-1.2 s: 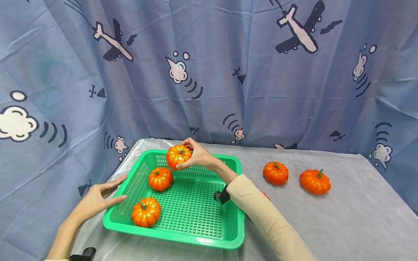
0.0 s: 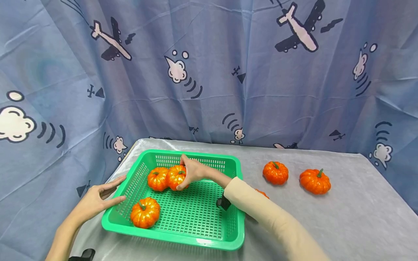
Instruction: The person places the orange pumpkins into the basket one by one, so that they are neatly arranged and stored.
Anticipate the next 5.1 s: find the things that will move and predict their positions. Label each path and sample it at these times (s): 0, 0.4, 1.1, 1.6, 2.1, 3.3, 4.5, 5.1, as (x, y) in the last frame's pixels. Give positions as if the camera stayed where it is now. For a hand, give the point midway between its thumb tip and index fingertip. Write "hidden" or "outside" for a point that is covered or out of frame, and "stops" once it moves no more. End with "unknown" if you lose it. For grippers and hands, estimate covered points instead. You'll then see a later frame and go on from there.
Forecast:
right hand: (186, 177) (188, 179) (188, 184) (188, 184) (189, 177) (245, 169) (296, 216) (281, 212)

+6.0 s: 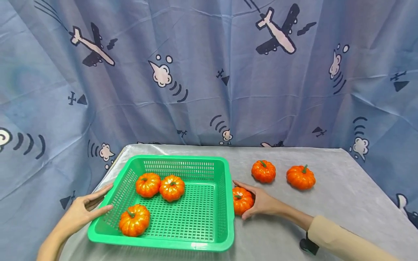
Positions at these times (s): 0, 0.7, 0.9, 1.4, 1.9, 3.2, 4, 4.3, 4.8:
small orange pumpkin: (242, 201) (247, 190) (250, 184) (253, 170) (244, 163) (186, 186) (176, 200) (178, 201) (178, 206)
right hand: (244, 198) (249, 187) (253, 180) (256, 166) (245, 160) (193, 183) (181, 198) (182, 201) (183, 205)

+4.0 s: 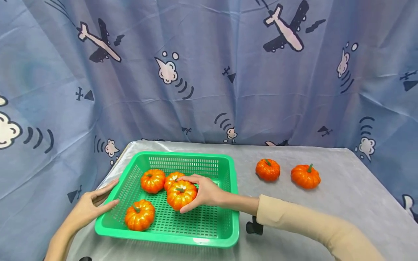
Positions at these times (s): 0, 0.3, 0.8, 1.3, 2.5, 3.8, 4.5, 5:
small orange pumpkin: (182, 196) (183, 198) (183, 202) (182, 208) (178, 215) stops
right hand: (186, 195) (187, 198) (188, 202) (187, 209) (185, 212) (267, 174) (327, 179) (348, 184)

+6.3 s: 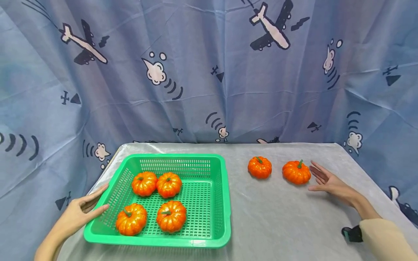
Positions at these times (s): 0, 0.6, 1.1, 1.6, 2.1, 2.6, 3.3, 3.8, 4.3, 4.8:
small orange pumpkin: (297, 173) (294, 170) (297, 168) (292, 167) (282, 169) (270, 170) (236, 162) (219, 163) (209, 164) (203, 164)
right hand: (317, 173) (298, 167) (300, 167) (294, 167) (283, 169) (271, 169) (237, 163) (221, 163) (211, 165) (205, 164)

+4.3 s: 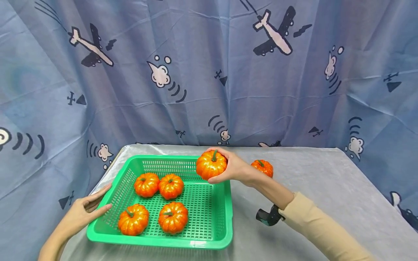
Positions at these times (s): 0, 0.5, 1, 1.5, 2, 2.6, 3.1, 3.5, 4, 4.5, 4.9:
small orange pumpkin: (212, 165) (206, 165) (201, 168) (199, 171) (199, 178) (203, 185) (204, 186) stops
right hand: (213, 166) (208, 166) (203, 169) (202, 172) (203, 179) (205, 186) (207, 189) (207, 189) (208, 189) (225, 163) (281, 158)

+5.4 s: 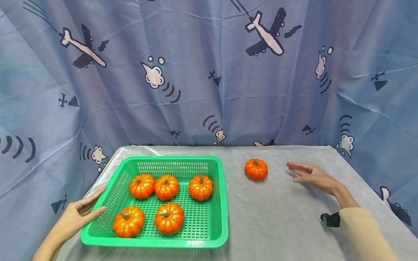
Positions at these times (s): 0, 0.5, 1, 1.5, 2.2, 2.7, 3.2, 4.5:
small orange pumpkin: (256, 170) (256, 170) (256, 169) (251, 167) (253, 160) (239, 164) (223, 173) (191, 209)
right hand: (297, 171) (277, 168) (261, 163) (253, 166) (254, 159) (240, 163) (224, 174) (193, 213)

